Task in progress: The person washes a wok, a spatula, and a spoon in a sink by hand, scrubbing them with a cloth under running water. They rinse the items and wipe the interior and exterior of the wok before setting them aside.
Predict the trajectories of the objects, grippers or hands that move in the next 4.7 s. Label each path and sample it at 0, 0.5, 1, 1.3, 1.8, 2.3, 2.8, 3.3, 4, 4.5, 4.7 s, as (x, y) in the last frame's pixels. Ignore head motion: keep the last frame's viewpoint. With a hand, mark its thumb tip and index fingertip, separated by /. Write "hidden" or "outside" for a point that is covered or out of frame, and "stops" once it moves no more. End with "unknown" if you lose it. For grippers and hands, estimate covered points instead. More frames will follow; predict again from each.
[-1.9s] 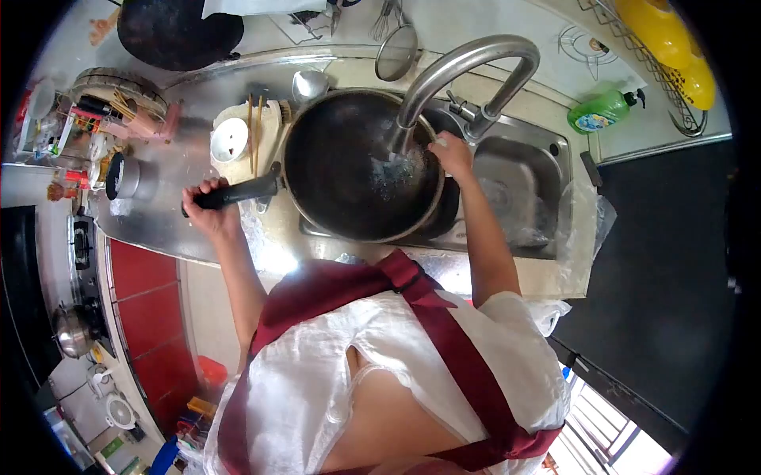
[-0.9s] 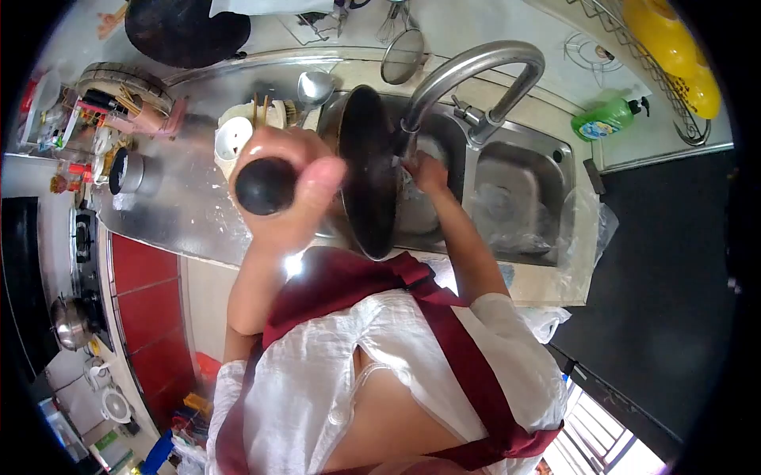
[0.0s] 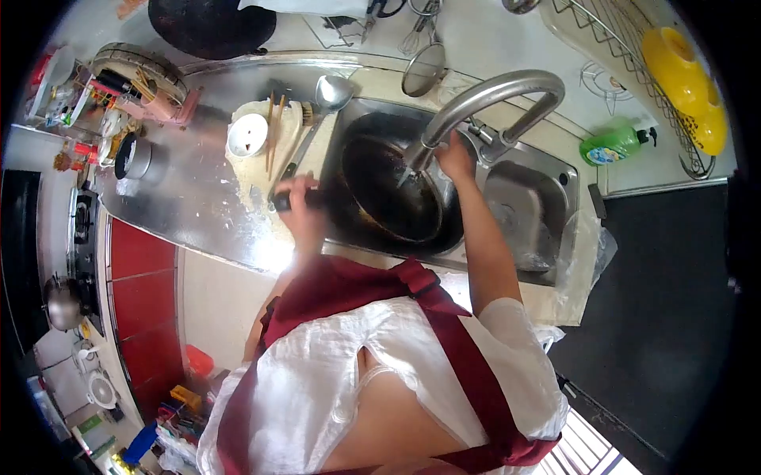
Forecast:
metal spatula with black handle: (314, 126) (314, 126) (304, 131) (330, 147) (399, 185) (414, 175) (424, 159) (418, 167) (414, 166) (422, 180) (413, 188)
white dishcloth: (426, 180) (430, 180) (424, 182) (420, 181) (413, 180) (431, 182) (425, 176) (399, 177) (397, 163) (422, 190) (401, 181)
left hand: (302, 184)/(303, 187) (300, 242)/(296, 237) (297, 185)/(290, 175) (330, 189)/(323, 179) (391, 196)/(395, 194) (380, 137)/(416, 159) (392, 127)/(429, 139) (383, 142)/(414, 152) (379, 139)/(413, 144) (422, 186)/(425, 187) (405, 201)/(408, 202)
right hand: (433, 148)/(453, 127) (428, 151)/(432, 144) (424, 151)/(424, 147) (421, 154)/(422, 152) (421, 158)/(415, 154) (446, 157)/(434, 152) (426, 178)/(436, 153) (397, 182)/(400, 160) (393, 163)/(401, 153) (421, 166)/(421, 162) (399, 180)/(401, 178)

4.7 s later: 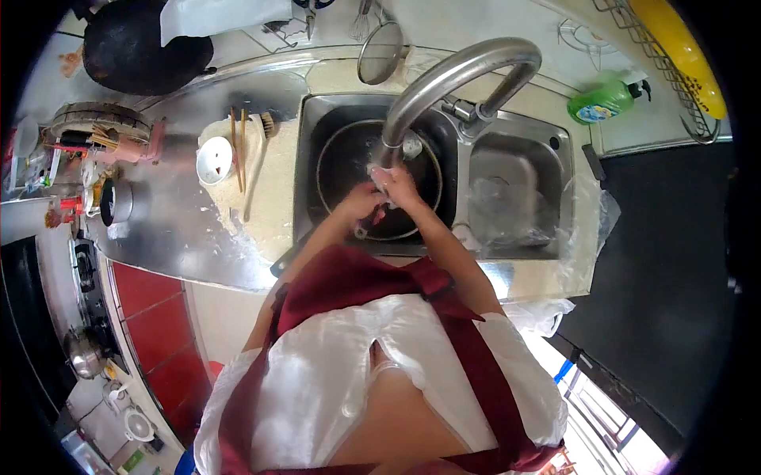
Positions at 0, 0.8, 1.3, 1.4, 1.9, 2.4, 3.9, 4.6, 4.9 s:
metal spatula with black handle: (388, 186) (358, 205) (337, 215) (333, 207) (367, 209) (360, 203) (385, 167) (371, 183) (346, 205)
white dishcloth: (378, 176) (370, 164) (390, 180) (410, 166) (377, 170) (374, 156) (369, 216) (413, 189) (414, 174)
left hand: (383, 199)/(387, 198) (346, 245)/(356, 229) (320, 266)/(326, 247) (318, 255)/(321, 241) (348, 252)/(346, 231) (341, 249)/(338, 228) (366, 176)/(376, 177) (358, 220)/(361, 201) (334, 247)/(330, 229)
right hand: (375, 175)/(377, 173) (373, 146)/(386, 139) (406, 137)/(418, 139) (417, 138)/(427, 143) (375, 155)/(392, 145) (378, 148)/(385, 139) (359, 188)/(359, 185) (423, 166)/(416, 166) (419, 145)/(421, 145)

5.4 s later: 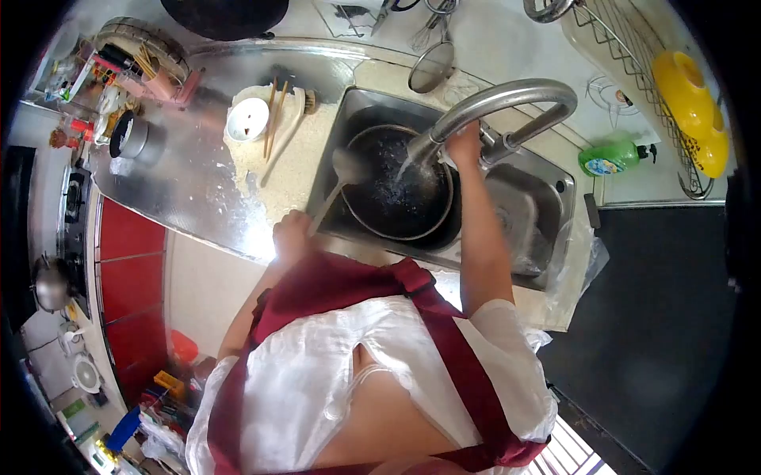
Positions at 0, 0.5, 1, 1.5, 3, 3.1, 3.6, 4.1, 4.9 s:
black wok with long handle: (397, 182) (397, 182) (397, 182) (397, 182) (407, 179) (407, 178) (400, 192) (364, 201) (355, 200)
metal spatula with black handle: (331, 199) (337, 202) (342, 195) (335, 203) (333, 148) (350, 135) (318, 71) (240, 84) (233, 95)
white dishcloth: (428, 184) (421, 186) (411, 168) (362, 204) (440, 197) (445, 198) (446, 197) (430, 196) (424, 202)
left hand: (314, 236)/(310, 223) (306, 234)/(305, 226) (304, 238)/(303, 227) (300, 245)/(300, 226) (389, 206)/(384, 192) (397, 199)/(393, 188) (416, 130)/(407, 133) (377, 137)/(355, 132) (361, 141)/(347, 145)
right hand: (449, 128)/(477, 109) (426, 165)/(434, 160) (406, 173)/(416, 156) (355, 217)/(356, 188) (439, 175)/(445, 175) (447, 173)/(455, 176) (454, 173)/(450, 176) (431, 172)/(433, 177) (419, 179)/(427, 180)

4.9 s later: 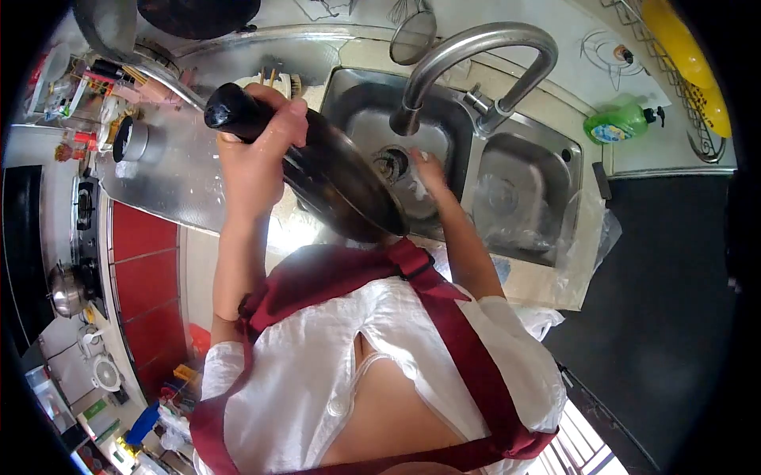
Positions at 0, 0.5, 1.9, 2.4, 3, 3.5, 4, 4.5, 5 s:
black wok with long handle: (339, 176) (340, 176) (334, 179) (331, 182) (325, 184) (329, 188) (322, 187) (324, 187) (327, 180)
metal spatula with black handle: (175, 85) (159, 95) (123, 184) (121, 204) (124, 239) (135, 241) (140, 253) (139, 256) (105, 219)
white dishcloth: (419, 176) hidden (430, 177) (413, 168) (335, 130) (306, 224) (323, 161) (400, 201) (419, 208)
left hand: (298, 106)/(287, 112) (274, 111)/(269, 120) (190, 191)/(188, 195) (180, 215)/(178, 212) (165, 245)/(170, 237) (174, 253)/(173, 247) (170, 257)/(172, 253) (170, 253)/(172, 249) (158, 207)/(163, 209)
right hand: (411, 152)/(421, 154) (397, 220)/(396, 202) (435, 159)/(435, 158) (435, 150)/(422, 142) (335, 139)/(344, 124) (320, 251)/(327, 245) (337, 167)/(331, 154) (410, 197)/(412, 180) (430, 198)/(436, 189)

